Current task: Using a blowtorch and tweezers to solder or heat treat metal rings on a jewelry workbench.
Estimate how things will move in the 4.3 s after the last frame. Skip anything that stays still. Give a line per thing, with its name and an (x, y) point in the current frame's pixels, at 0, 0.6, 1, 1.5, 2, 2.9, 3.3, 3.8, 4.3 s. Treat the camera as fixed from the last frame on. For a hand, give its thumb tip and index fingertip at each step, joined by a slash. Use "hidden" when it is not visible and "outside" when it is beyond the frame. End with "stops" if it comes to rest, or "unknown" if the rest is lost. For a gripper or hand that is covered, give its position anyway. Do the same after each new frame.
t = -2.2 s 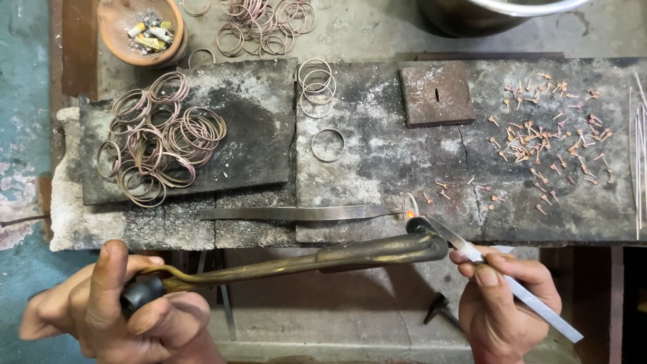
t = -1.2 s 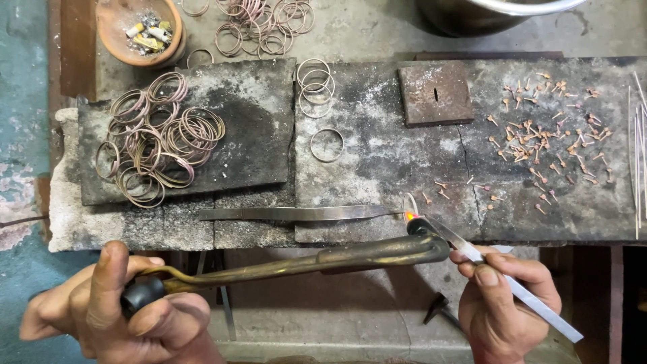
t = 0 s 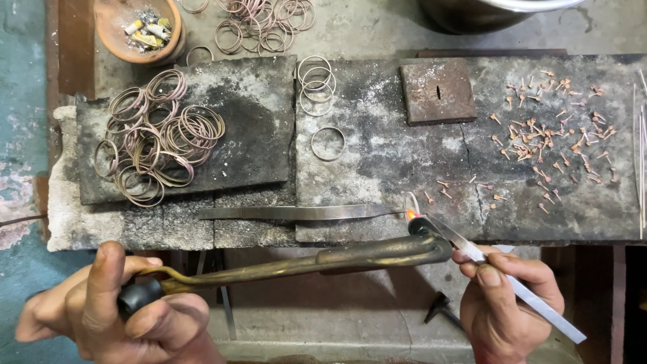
brass blowtorch: (284, 268) (284, 269) (281, 267) (274, 263) (271, 266) (282, 264) (289, 267) (296, 274) (298, 282)
long steel tweezers: (506, 278) (507, 278) (507, 278) (507, 278) (512, 281) (533, 282) (530, 280) (536, 280) (531, 271)
left hand: (139, 310)/(107, 244) (140, 307)/(102, 247) (137, 308)/(99, 246) (128, 309)/(95, 245) (128, 307)/(94, 243) (134, 333)/(107, 264) (138, 335)/(118, 265) (147, 349)/(118, 277) (157, 350)/(120, 282)
right hand: (485, 273)/(496, 262) (486, 272)/(496, 263) (487, 274)/(497, 265) (486, 272)/(497, 263) (501, 277)/(501, 261) (517, 275)/(530, 258) (508, 268)/(519, 253) stops

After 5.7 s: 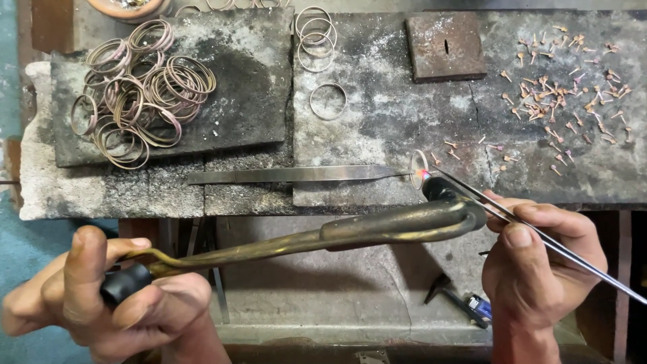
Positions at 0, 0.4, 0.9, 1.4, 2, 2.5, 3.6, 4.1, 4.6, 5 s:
brass blowtorch: (294, 243) (295, 242) (294, 242) (269, 225) (256, 218) (258, 220) (272, 229) (292, 209) stops
long steel tweezers: (541, 237) (541, 236) (540, 236) (543, 238) (549, 240) (541, 241) (476, 280) (471, 280) (476, 279) (510, 274)
left hand: (134, 304)/(109, 238) (137, 299)/(102, 234) (134, 302)/(95, 233) (119, 306)/(136, 269) (110, 293)/(76, 226) (122, 273)/(94, 217) (124, 282)/(112, 220) (173, 255)/(160, 200) (176, 256)/(159, 203) (174, 249)/(157, 198)
right hand: (515, 228)/(531, 216) (515, 228)/(530, 216) (515, 227)/(530, 216) (513, 229)/(529, 214) (532, 235)/(543, 219) (536, 242)/(541, 228) (465, 275)/(479, 263) (455, 275)/(467, 266) (463, 275)/(470, 263) (502, 268)/(506, 252)

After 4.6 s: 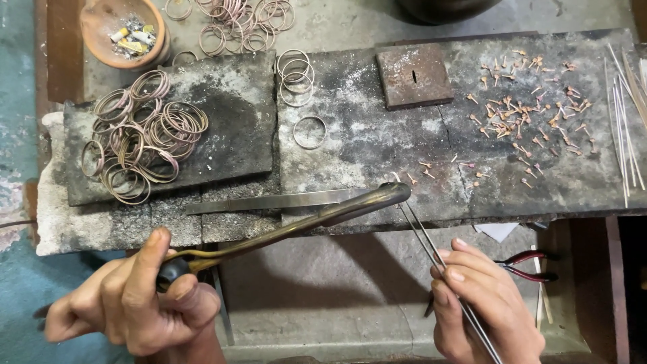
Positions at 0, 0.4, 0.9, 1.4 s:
brass blowtorch: (283, 233) (281, 229) (286, 231) (270, 231)
long steel tweezers: (455, 290) (489, 284) (499, 269) (503, 271)
left hand: (174, 283)/(160, 234) (173, 276)/(158, 230) (181, 275)/(164, 229) (152, 292)/(136, 243)
right hand: (444, 287)/(449, 275) (481, 278)/(485, 262) (486, 261)/(489, 251) (492, 269)/(498, 253)

